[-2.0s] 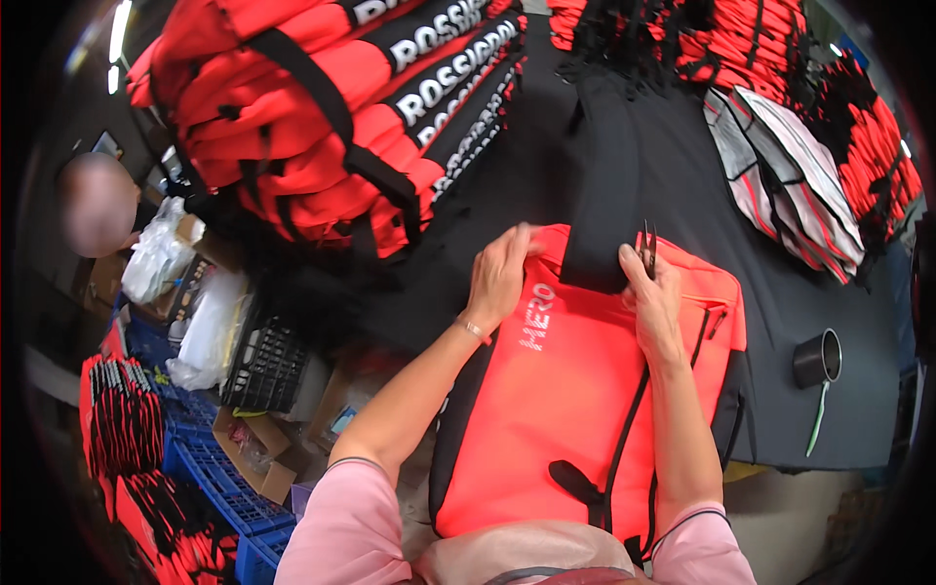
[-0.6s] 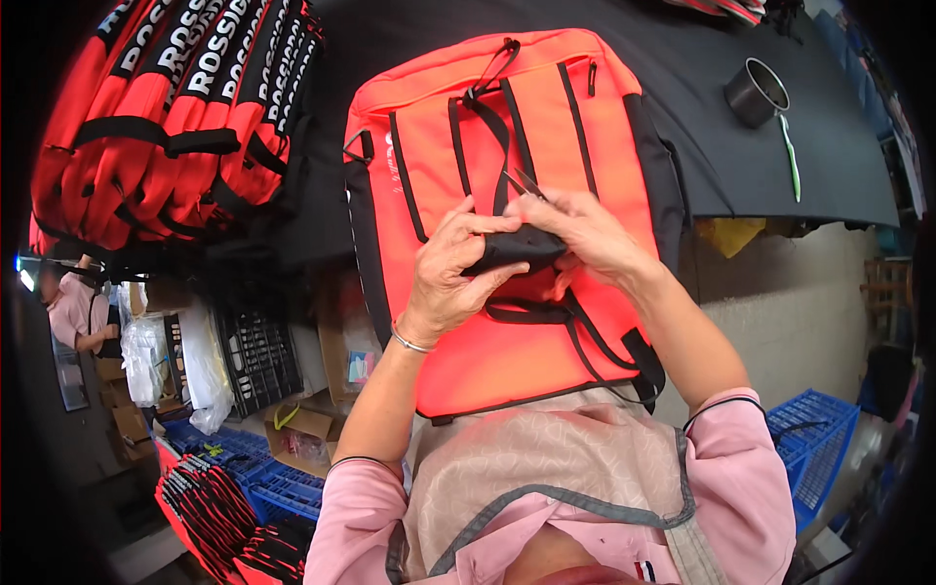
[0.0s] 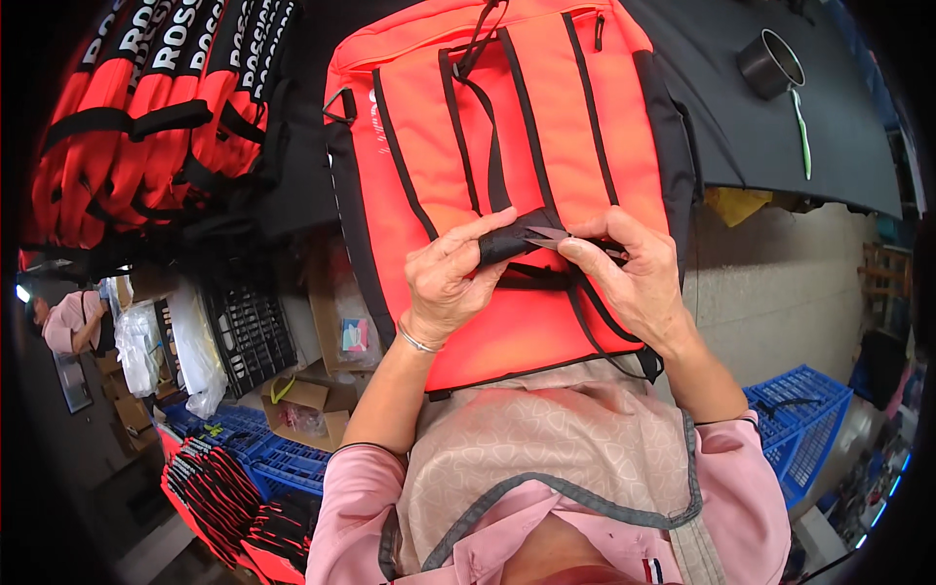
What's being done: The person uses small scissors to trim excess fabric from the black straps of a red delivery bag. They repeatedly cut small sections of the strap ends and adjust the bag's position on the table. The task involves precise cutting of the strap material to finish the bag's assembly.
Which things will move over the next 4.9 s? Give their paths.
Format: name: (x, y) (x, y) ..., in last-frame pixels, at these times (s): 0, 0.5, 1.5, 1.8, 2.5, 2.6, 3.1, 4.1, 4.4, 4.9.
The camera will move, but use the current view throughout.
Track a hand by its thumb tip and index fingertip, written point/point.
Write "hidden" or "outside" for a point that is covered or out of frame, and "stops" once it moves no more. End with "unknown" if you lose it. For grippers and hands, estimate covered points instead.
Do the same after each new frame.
red and black HERO backpack: (505, 173) (508, 173) (501, 221) (498, 210) (492, 201) (493, 203) (502, 207) (500, 205) stops
small thread snips with orange cord: (563, 240) (571, 236) (647, 245) (525, 313) (568, 198) (554, 184) (597, 271) (568, 295) (563, 295) (565, 286)
left hand: (512, 249)/(510, 239) (513, 253)/(510, 242) (463, 323)/(449, 305) (487, 323)/(482, 313) (533, 338)/(524, 304) (529, 325)/(523, 297) (502, 314)/(511, 298) (492, 304)/(517, 285) (493, 302)/(518, 284) (516, 293)/(521, 283)
right hand: (566, 245)/(577, 238) (573, 241)/(579, 238) (592, 237)/(611, 209) (529, 315)/(530, 298) (525, 214)/(540, 204) (519, 207)/(534, 206) (579, 282)/(585, 253) (570, 312)/(581, 282) (569, 313)/(579, 284) (560, 300)/(574, 280)

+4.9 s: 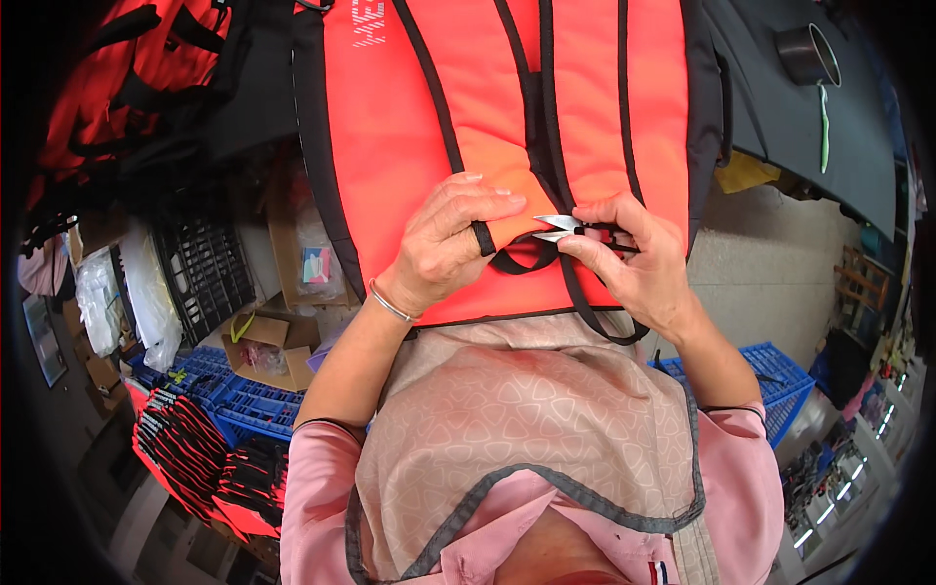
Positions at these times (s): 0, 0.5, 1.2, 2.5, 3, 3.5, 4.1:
red and black HERO backpack: (509, 114) (513, 114) (509, 115) (512, 112) (507, 112) (508, 72) (496, 69)
small thread snips with orange cord: (573, 228) (561, 201) (561, 205) (579, 286) (558, 178) (649, 125) outside
left hand: (510, 230)/(520, 219) (522, 242)/(521, 212) (520, 239)/(521, 208) (518, 209)/(517, 183) (520, 212)/(522, 188) (497, 283)/(477, 263) outside
right hand: (565, 245)/(583, 223) (566, 203)/(568, 196) (553, 218)/(580, 203) (556, 305)/(555, 265) (558, 189)/(577, 173) (630, 134)/(649, 108) outside

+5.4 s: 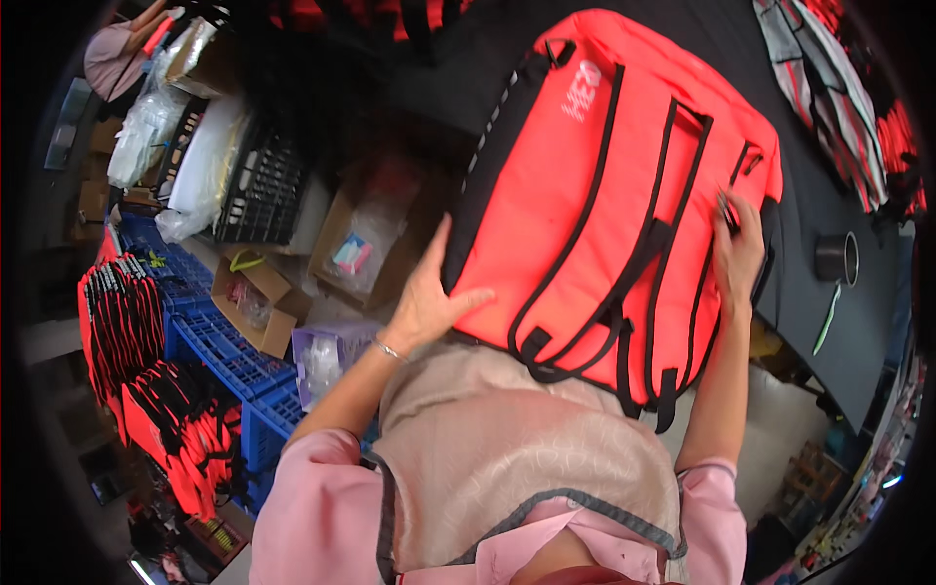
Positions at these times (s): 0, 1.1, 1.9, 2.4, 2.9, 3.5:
red and black HERO backpack: (614, 212) (590, 185) (578, 185) (612, 157) (678, 189) (602, 158)
small thread snips with orange cord: (728, 214) (751, 229) (800, 165) stops
green and white toothbrush: (828, 319) (828, 319) (828, 319) (824, 322) (859, 289) (855, 270)
left hand: (494, 292)/(449, 216) (438, 273)/(437, 249) (420, 264)/(417, 241) (414, 152)/(411, 119) (610, 290)/(647, 281) (486, 269)/(444, 216)
right hand: (722, 208)/(729, 195) (746, 223)/(759, 204) (822, 233)/(829, 229) (818, 337)/(822, 335) (862, 308)/(864, 303) (860, 284)/(861, 279)

